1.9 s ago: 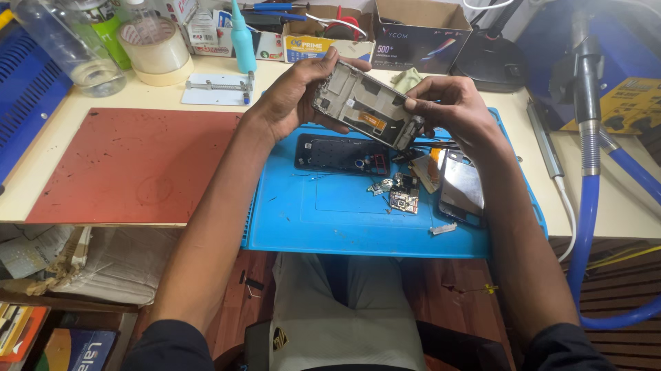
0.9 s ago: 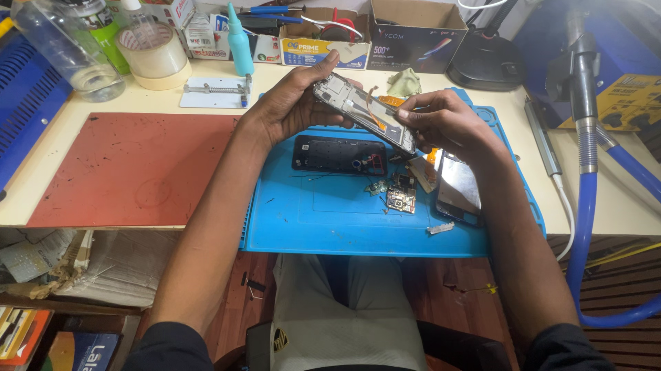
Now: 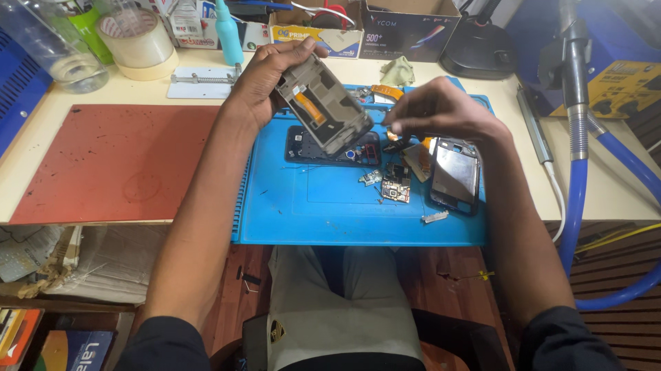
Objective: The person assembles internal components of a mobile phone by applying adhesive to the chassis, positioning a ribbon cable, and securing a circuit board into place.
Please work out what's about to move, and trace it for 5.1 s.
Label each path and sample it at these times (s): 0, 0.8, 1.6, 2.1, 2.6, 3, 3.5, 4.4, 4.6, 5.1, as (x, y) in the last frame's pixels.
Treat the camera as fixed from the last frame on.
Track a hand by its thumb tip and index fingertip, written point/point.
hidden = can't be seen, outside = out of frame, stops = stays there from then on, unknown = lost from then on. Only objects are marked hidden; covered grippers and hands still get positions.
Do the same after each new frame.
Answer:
phone chassis with orange ribbon cable: (323, 104) (321, 129) (320, 156) (308, 159) (258, 135) (244, 135) (210, 112) (221, 126) (259, 128) (290, 143)
white and red adhesive tube: (186, 23) (186, 23) (186, 23) (186, 23) (186, 23) (186, 23) (186, 23) outside outside (335, 44)
left hand: (310, 43)/(322, 56) (327, 67)/(334, 84) (334, 102)/(335, 110) (312, 108)/(318, 112) (267, 87)/(267, 96) (247, 89)/(250, 98) (208, 67)/(208, 78) (223, 81)/(237, 78) (270, 89)/(278, 86) (309, 109)/(321, 101)
right hand: (394, 135)/(388, 125) (381, 197)/(373, 193) (402, 131)/(398, 123) (347, 128)/(338, 118) (293, 72)/(286, 78) (273, 29)/(262, 27) (183, 9)/outside outside outside (345, 26)/(341, 9)

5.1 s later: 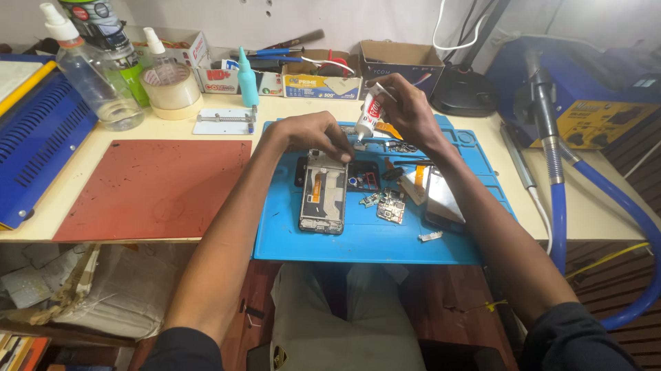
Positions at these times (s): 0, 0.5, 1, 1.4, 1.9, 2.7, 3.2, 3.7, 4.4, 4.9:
phone chassis with orange ribbon cable: (323, 192) (363, 216) stops
white and red adhesive tube: (370, 113) (382, 144) (400, 154) (400, 168) (397, 175) (401, 173) (397, 166) (393, 167) (381, 157) (365, 117)
left hand: (342, 163)/(353, 155) (379, 113)/(372, 118) (391, 133)/(386, 125) (403, 142)/(400, 135) (402, 147)/(393, 149) (396, 153)/(391, 145) (386, 148)/(383, 143) (387, 158)/(393, 149) (377, 148)/(380, 142) (354, 108)/(354, 102)
right hand: (378, 97)/(375, 83) (386, 125)/(384, 115) (402, 139)/(399, 125) (401, 150)/(405, 144) (402, 162)/(402, 151) (399, 156)/(396, 143) (399, 148)/(393, 133) (396, 142)/(395, 139) (435, 205)/(426, 191) (426, 175)/(420, 169)

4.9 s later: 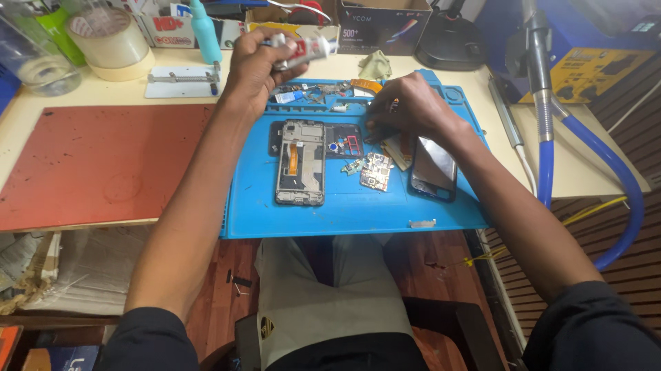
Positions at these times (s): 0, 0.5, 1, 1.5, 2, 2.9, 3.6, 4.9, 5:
white and red adhesive tube: (303, 50) (307, 37) (330, 77) (334, 128) (323, 105) (321, 117) (314, 121) (313, 113) (313, 113)
left hand: (293, 45)/(292, 39) (296, 31)/(296, 25) (319, 69)/(324, 61) (326, 119)/(330, 111) (311, 104)/(312, 92) (347, 99)/(344, 93) (342, 114)/(343, 106) (332, 116)/(349, 95) (333, 116)/(351, 95)
right hand: (378, 117)/(371, 111) (369, 102)/(357, 102) (359, 98)/(353, 95) (372, 109)/(371, 101) (365, 113)/(361, 101) (355, 98)/(352, 89) (357, 107)/(353, 99) (367, 100)/(358, 96) (368, 100)/(359, 97)

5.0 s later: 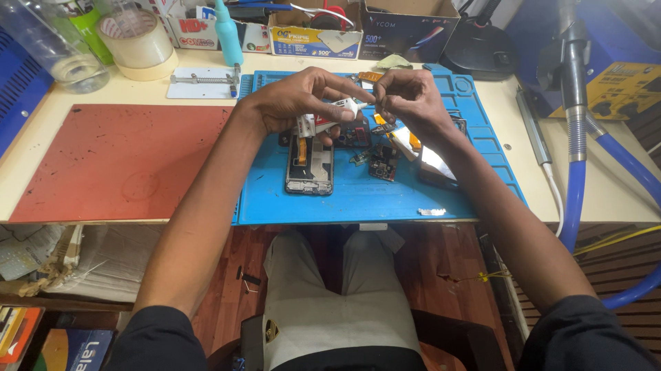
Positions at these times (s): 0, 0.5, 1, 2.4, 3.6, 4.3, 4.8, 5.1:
white and red adhesive tube: (330, 116) (325, 100) (332, 101) (327, 117) (318, 114) (315, 117) stops
left hand: (350, 120)/(370, 99) (347, 79)/(358, 79) (351, 73)/(361, 85) (348, 121)/(363, 106) (347, 102)/(348, 97) (344, 111)/(349, 104) stops
right hand: (387, 106)/(378, 102) (421, 79)/(410, 85) (395, 85)/(403, 96) (367, 100)/(356, 92) (375, 93)/(376, 84) (370, 108)/(368, 98) stops

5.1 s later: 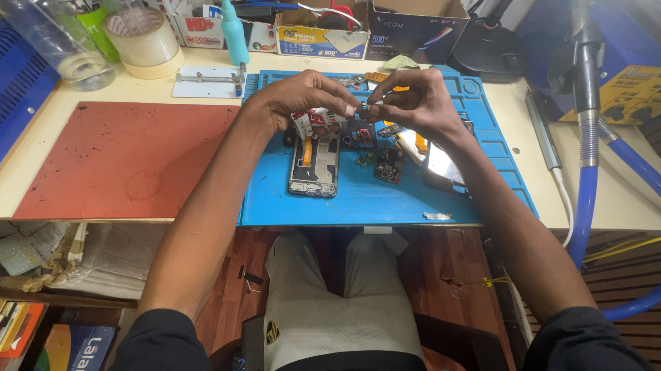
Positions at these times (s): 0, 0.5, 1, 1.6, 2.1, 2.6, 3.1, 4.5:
white and red adhesive tube: (319, 120) (320, 119) (328, 121) stops
left hand: (349, 113)/(355, 107) (348, 113)/(355, 107) (358, 122)/(360, 111) (367, 120)/(358, 101) (365, 120)/(356, 100) (363, 120)/(355, 98) (363, 121)/(354, 101) (361, 116)/(351, 98)
right hand: (377, 111)/(374, 102) (374, 111)/(374, 103) (368, 111)/(366, 103) (369, 109)/(370, 97) (369, 107)/(372, 100) (366, 104)/(370, 100) (367, 104)/(371, 100) (372, 104)/(371, 92)

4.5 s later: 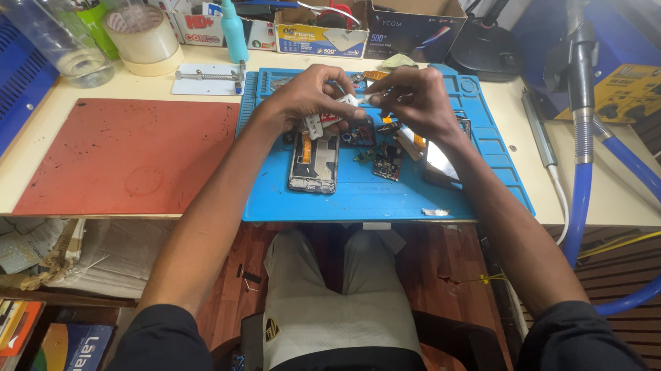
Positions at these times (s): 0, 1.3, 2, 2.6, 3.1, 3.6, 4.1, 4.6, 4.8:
white and red adhesive tube: (330, 115) (332, 105) (352, 75) (354, 76) (366, 81) (375, 103) (371, 106) (369, 130) (365, 118)
left hand: (361, 114)/(351, 96) (355, 80)/(353, 73) (360, 79)/(355, 51) (367, 91)/(356, 68) (379, 96)/(365, 69) (380, 77)/(369, 82) (371, 78)/(368, 81) (363, 65)/(335, 100) (350, 58)/(328, 89)
right hand: (372, 102)/(371, 91) (391, 81)/(386, 66) (372, 95)/(370, 82) (376, 91)/(379, 73) (389, 83)/(382, 68) (384, 79)/(393, 71) (383, 90)/(376, 72) (373, 120)/(356, 97) (376, 105)/(361, 95)

